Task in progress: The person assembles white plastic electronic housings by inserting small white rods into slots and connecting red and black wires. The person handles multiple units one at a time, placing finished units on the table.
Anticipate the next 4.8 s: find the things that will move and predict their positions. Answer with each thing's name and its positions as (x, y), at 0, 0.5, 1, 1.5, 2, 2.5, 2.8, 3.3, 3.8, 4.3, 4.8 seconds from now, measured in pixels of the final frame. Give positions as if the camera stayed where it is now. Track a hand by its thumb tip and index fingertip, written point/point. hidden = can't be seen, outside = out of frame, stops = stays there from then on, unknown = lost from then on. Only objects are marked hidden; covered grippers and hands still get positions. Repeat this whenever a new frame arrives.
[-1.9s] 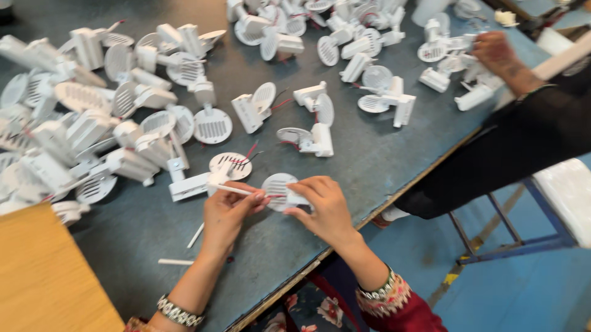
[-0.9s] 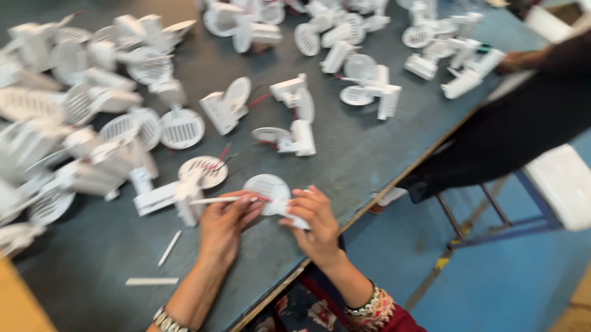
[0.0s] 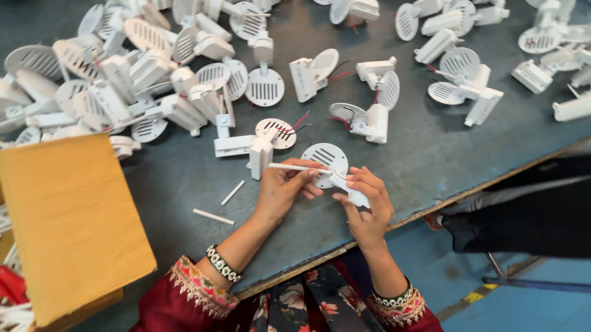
white plastic housing with slotted disc: (336, 175) (330, 183) (330, 173) (327, 177) (338, 186) (340, 197) (338, 196) (336, 197) (327, 198) (326, 190) (322, 192)
small white rod: (294, 168) (300, 165) (285, 162) (290, 160) (316, 184) (316, 188) (315, 190) (315, 194) (306, 195) (308, 185) (304, 186)
left hand: (311, 171)/(318, 167) (308, 170)/(316, 174) (306, 169)/(310, 169) (315, 169)/(312, 186) (313, 188)/(308, 181) (316, 191)/(309, 193) (316, 187)/(308, 189) (318, 199)/(315, 193) (292, 195)/(295, 195) (299, 192)/(301, 182) (299, 195)/(301, 183)
right hand: (332, 194)/(349, 183) (326, 202)/(338, 196) (328, 194)/(340, 187) (327, 196)/(338, 189) (342, 195)/(355, 180) (349, 195)/(360, 175) (346, 195)/(357, 176) (341, 196)/(353, 179) (335, 197)/(347, 184) (335, 193)/(346, 175) (330, 193)/(340, 174)

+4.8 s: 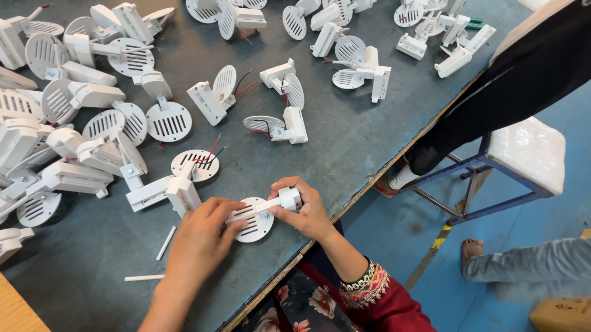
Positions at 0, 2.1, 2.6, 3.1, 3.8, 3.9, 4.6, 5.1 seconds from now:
left hand: (239, 224)/(238, 212) (199, 270)/(201, 270) (196, 264)/(197, 262) (205, 255)/(205, 252) (237, 236)/(236, 230) (238, 235)/(236, 229) (235, 273)/(230, 264) (240, 293)/(239, 283)

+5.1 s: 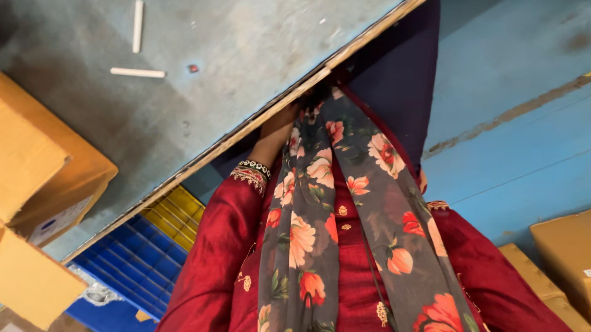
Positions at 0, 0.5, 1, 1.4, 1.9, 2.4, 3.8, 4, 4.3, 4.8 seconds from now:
small white rod: (138, 73) (138, 73) (138, 73) (138, 73) (139, 103) (124, 112) outside outside outside outside
left hand: (293, 113)/(294, 103) (297, 100)/(296, 89) (281, 186)/(284, 171) (222, 245)/(233, 229) (123, 120)/(114, 107) (112, 132)/(109, 117) outside outside outside outside
right hand: (413, 268)/(418, 256) (396, 248)/(400, 238) (382, 173)/(383, 166) (385, 147)/(380, 144) (298, 108)/(288, 103) outside outside outside outside outside

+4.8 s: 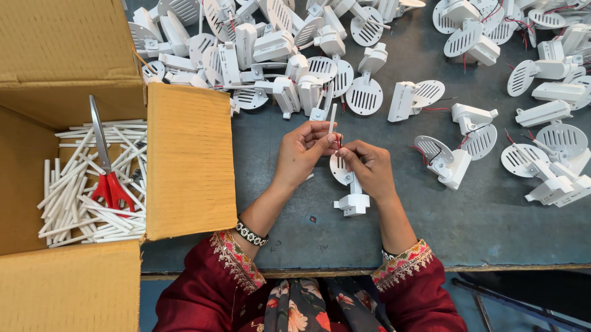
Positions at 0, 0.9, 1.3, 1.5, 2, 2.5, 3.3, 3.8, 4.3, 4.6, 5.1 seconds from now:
white plastic housing with slotted disc: (350, 182) (352, 188) (352, 188) (354, 189) (355, 188) (355, 190) (355, 186) (352, 188) (355, 194) (358, 187) (368, 191)
small white rod: (332, 122) (321, 125) (322, 127) (325, 128) (324, 128) (328, 134) (338, 139) (337, 140) (346, 144) (340, 141) (346, 154)
left hand: (330, 135)/(333, 125) (328, 132)/(329, 126) (329, 134)/(329, 128) (333, 136)/(332, 129) (330, 135)/(331, 128) (334, 141)/(335, 134) (348, 149)/(344, 145) (351, 154)/(348, 149) (351, 160)/(351, 156) (349, 160)/(350, 159) (353, 172)/(353, 170)
right hand: (343, 150)/(341, 154) (348, 147)/(343, 151) (344, 150)/(342, 150) (344, 151)/(342, 150) (344, 152)/(342, 150) (343, 154)/(343, 151) (355, 161)/(352, 156) (354, 175)/(352, 172) (353, 224)/(375, 190) (363, 216)/(367, 201) (366, 206)/(378, 209)

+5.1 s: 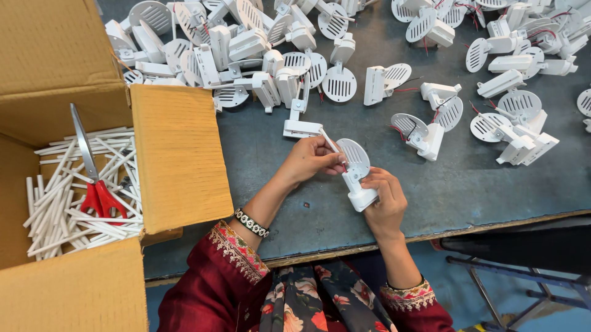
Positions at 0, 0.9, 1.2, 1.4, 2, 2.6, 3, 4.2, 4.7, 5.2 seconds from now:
white plastic housing with slotted disc: (356, 175) (357, 173) (361, 173) (363, 174) (367, 172) (365, 173) (365, 171) (370, 156) (378, 167) (468, 156)
small white rod: (331, 145) (338, 153) (346, 148) (352, 153) (345, 153) (347, 156) (353, 158) (372, 135) (377, 145) hidden
left hand: (340, 156)/(340, 155) (348, 165)/(343, 165) (355, 164)/(347, 169) (349, 156)/(354, 150) (342, 151)/(346, 148) (353, 162)/(349, 162) (353, 164)/(355, 156) unknown
right hand: (356, 186)/(367, 185) (357, 184)/(368, 183) (358, 182)/(371, 183) (359, 182)/(371, 184) (363, 182)/(375, 182) (359, 182)/(373, 183) (359, 181)/(373, 180) (361, 174)/(375, 162) (374, 190)/(384, 174) (463, 179)/(476, 160)

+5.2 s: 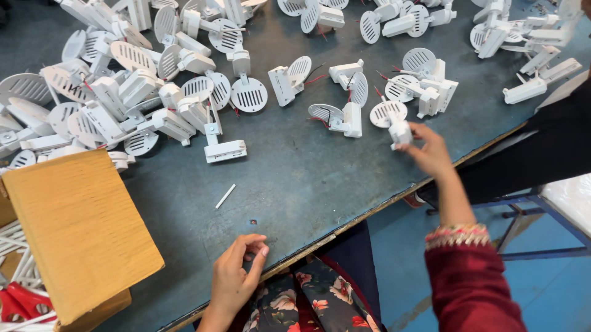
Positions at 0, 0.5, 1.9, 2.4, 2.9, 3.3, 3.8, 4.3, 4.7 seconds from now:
white plastic housing with slotted disc: (394, 124) (414, 87) hidden hidden hidden hidden hidden hidden hidden
white plastic housing with slotted disc: (339, 119) (339, 119) (318, 136) (310, 147) (309, 148) (308, 146) (302, 147) (309, 152) (309, 152)
short white rod: (225, 196) (225, 196) (225, 196) (225, 196) (225, 196) (225, 196) (225, 196) (225, 196) (171, 173)
bunch of white rods: hidden hidden hidden hidden hidden outside outside (240, 206) (235, 207)
open cardboard box: (46, 254) (46, 254) (46, 254) (46, 254) (46, 254) outside outside outside outside
left hand: (265, 249)/(260, 238) (263, 249)/(257, 239) (266, 238)/(263, 234) outside outside outside outside (239, 213)/(229, 209) (191, 214)/(180, 203)
right hand: (397, 145)/(402, 125) (416, 102)/(418, 91) (323, 155)/(321, 138) (313, 170)/(315, 162) (313, 164)/(309, 157) (311, 161)/(309, 156) (304, 164)/(304, 161) (305, 170)/(304, 164) (306, 169)/(304, 163)

